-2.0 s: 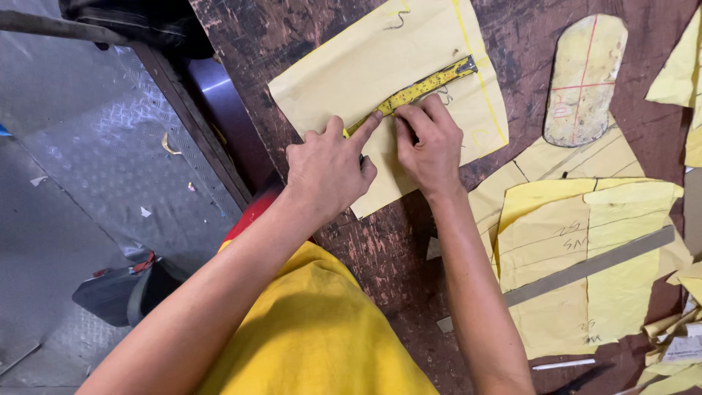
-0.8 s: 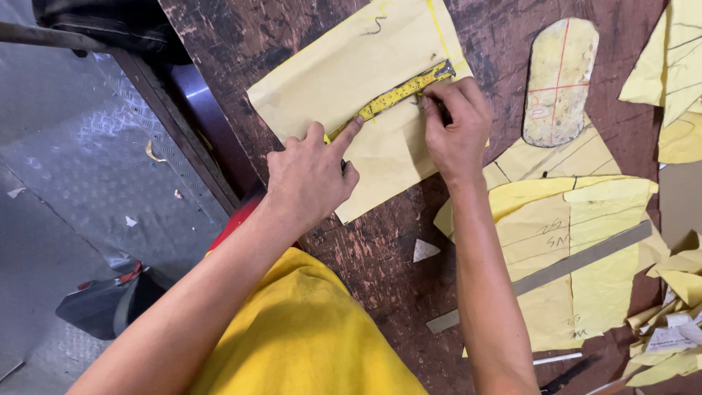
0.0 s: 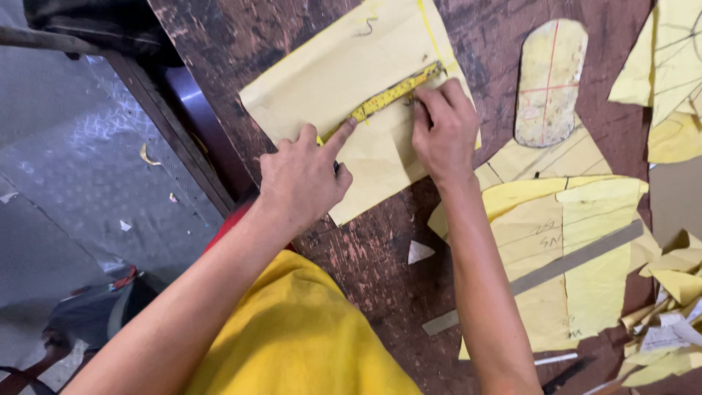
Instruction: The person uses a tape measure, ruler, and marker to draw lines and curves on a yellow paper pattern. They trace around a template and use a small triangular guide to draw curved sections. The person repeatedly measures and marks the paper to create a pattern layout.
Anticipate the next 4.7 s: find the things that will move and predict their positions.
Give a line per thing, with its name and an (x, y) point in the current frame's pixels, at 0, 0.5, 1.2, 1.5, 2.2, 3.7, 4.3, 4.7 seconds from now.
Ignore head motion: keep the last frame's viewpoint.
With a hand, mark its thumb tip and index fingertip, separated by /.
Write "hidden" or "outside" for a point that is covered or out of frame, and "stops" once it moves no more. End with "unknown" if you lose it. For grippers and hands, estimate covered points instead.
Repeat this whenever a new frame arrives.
yellow tape measure: (328, 140) (328, 142) (330, 144) (328, 145) (325, 154) outside stops
oval template with red cross lines: (551, 84) (551, 84) (551, 84) (551, 84) (551, 84) (421, 46) (422, 82) (429, 78)
left hand: (343, 171)/(349, 121) (342, 170)/(349, 121) (346, 167)/(351, 118) (345, 165)/(350, 116) (335, 149)/(338, 72) (386, 135)/(388, 63) (390, 110)/(390, 60) (360, 88)/(387, 57)
right hand: (418, 102)/(417, 89) (418, 105)/(418, 96) (478, 112)/(481, 108) (476, 110)/(480, 105) (472, 112)/(480, 97) (455, 78)/(466, 71) (453, 106)/(464, 99) (459, 105)/(471, 98)

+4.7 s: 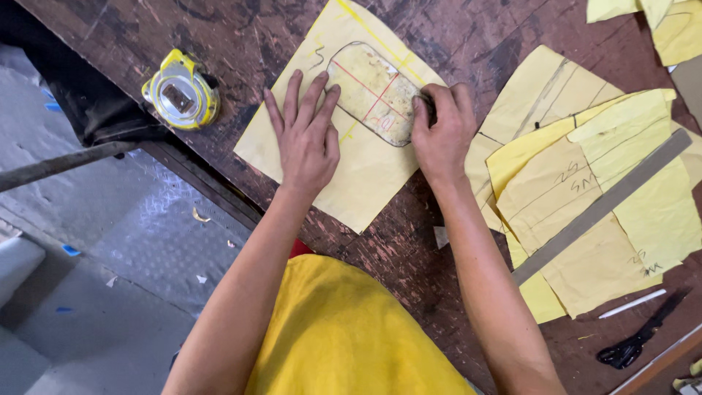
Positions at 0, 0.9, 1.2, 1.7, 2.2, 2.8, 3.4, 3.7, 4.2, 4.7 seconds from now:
oval template with red cross lines: (376, 94) (367, 86) (365, 85) (361, 86) (363, 88) (359, 84) stops
left hand: (327, 124)/(337, 89) (355, 116)/(332, 78) (359, 121)/(338, 75) (359, 121)/(336, 75) (323, 109)/(337, 80) (353, 108)/(335, 72) (364, 124)/(338, 70) stops
right hand: (419, 101)/(426, 91) (411, 97)/(420, 86) (409, 97)/(418, 85) (392, 120)/(408, 90) (389, 123)/(403, 90) (383, 121)/(398, 87) stops

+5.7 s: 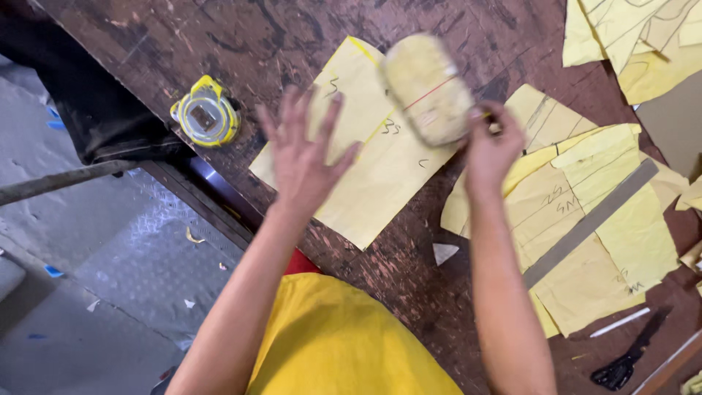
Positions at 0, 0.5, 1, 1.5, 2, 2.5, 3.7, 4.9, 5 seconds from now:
yellow tape measure: (205, 114) (240, 108) (366, 259) (364, 235) (370, 226) (362, 222) (347, 218) (327, 220) (311, 201)
oval template with red cross lines: (428, 90) (565, 112) stops
small yellow marking crayon: (491, 125) (443, 180) (392, 236) (412, 209) (431, 183) (449, 158) hidden (488, 162) hidden
left hand: (366, 140)/(339, 86) (265, 118)/(226, 57) (386, 277)/(370, 216) (381, 243)/(384, 196) (382, 228)/(373, 188) (374, 223)/(363, 184) (362, 218)/(350, 180) (342, 204)/(327, 162) (320, 190)/(294, 133)
right hand: (473, 105)/(477, 98) (467, 161)/(463, 159) (369, 236)/(368, 234) (431, 149)/(431, 146) (464, 146)/(468, 134) (442, 158)/(440, 153) (375, 173)/(375, 165) (488, 169)/(493, 161) (532, 159)/(531, 148)

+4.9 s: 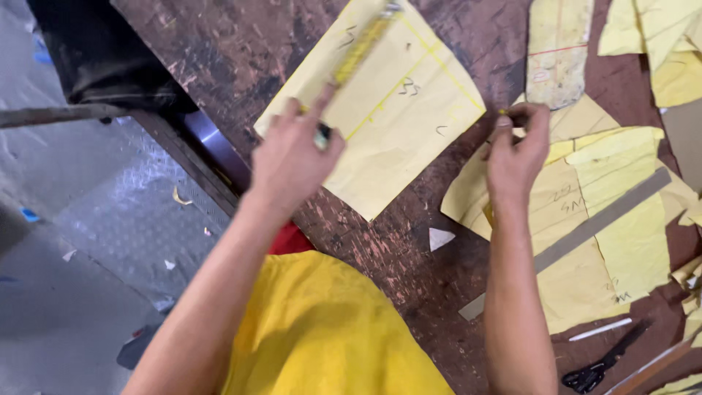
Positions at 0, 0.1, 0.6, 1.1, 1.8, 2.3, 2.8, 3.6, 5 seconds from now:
yellow tape measure: (319, 132) (297, 103) (186, 56) stops
oval template with red cross lines: (558, 48) (558, 48) (576, 65) (417, 93) (405, 92) (403, 92) (402, 88) (408, 84) (391, 78)
left hand: (337, 132)/(327, 80) (314, 111)/(294, 31) (294, 73)/(276, 10) (369, 127)/(369, 86) (371, 100)/(377, 71) (371, 100)/(377, 70) (375, 94)/(379, 59) (375, 93)/(382, 58) (402, 114)/(431, 83)
right hand: (502, 122)/(509, 114) (550, 118)/(552, 105) (562, 110)/(603, 105) (467, 112)/(470, 105) (452, 107)/(462, 101) (452, 106)/(462, 101) (447, 106)/(451, 91) (435, 127)/(450, 96) (495, 125)/(500, 108)

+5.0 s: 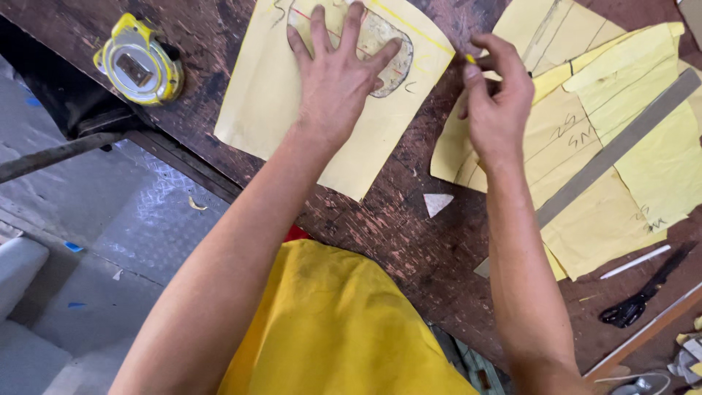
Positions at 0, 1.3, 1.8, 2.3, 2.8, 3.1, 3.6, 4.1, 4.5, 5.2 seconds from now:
oval template with red cross lines: (353, 46) (350, 48) (356, 54) (353, 63) (348, 60) (346, 60) (347, 57) (343, 54) (344, 49) (347, 38)
small yellow marking crayon: (469, 59) hidden (415, 23) hidden hidden hidden hidden outside hidden hidden
left hand: (372, 81)/(393, 39) (371, 76)/(392, 33) (366, 93)/(397, 51) (371, 103)/(367, 98) (364, 103)/(359, 97) (365, 104)/(361, 97) (366, 102)/(365, 96) (361, 98)/(380, 62) (365, 93)/(387, 45) (364, 81)/(385, 32)
right hand: (470, 67)/(471, 45) (409, 76)/(411, 68) (417, 27)/(420, 17) (298, 16)/(287, 9) (295, 15)/(283, 9) (294, 14)/(282, 8) (294, 12)/(284, 9) outside (394, 72)/(398, 41) (391, 72)/(398, 34)

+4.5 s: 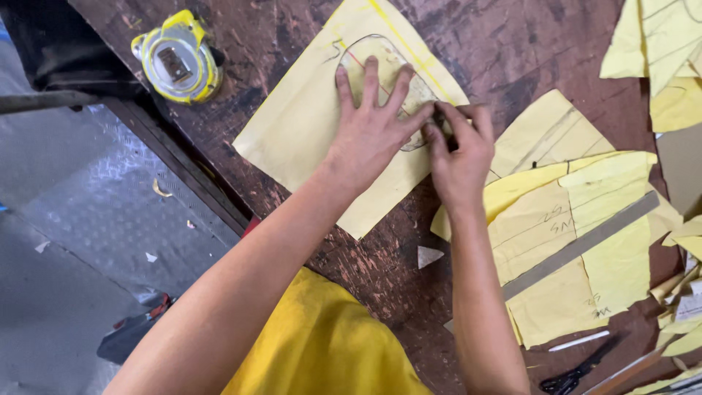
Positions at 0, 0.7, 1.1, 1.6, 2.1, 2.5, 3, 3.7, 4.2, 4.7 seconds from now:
oval template with red cross lines: (387, 92) (394, 84) (403, 87) (397, 86) (397, 82) (397, 81) (401, 80) (400, 83) (399, 73) (400, 63)
small yellow marking crayon: hidden hidden hidden hidden (458, 97) (457, 93) (453, 86) (435, 53) (408, 16) (389, 1)
left hand: (394, 137)/(428, 102) (397, 127)/(431, 91) (409, 130)/(439, 96) (406, 128)/(434, 93) (408, 124)/(436, 88) (409, 126)/(431, 82) (403, 119)/(432, 81) (412, 125)/(413, 115) (413, 119)/(408, 113) (411, 112)/(413, 95)
right hand: (430, 130)/(444, 106) (429, 130)/(446, 101) (447, 138)/(464, 112) (480, 124)/(480, 108) (463, 98)/(468, 88) (460, 97)/(464, 86) (458, 90)/(460, 80) (442, 53)/(442, 44) (416, 20)/(416, 9) (402, 5)/outside

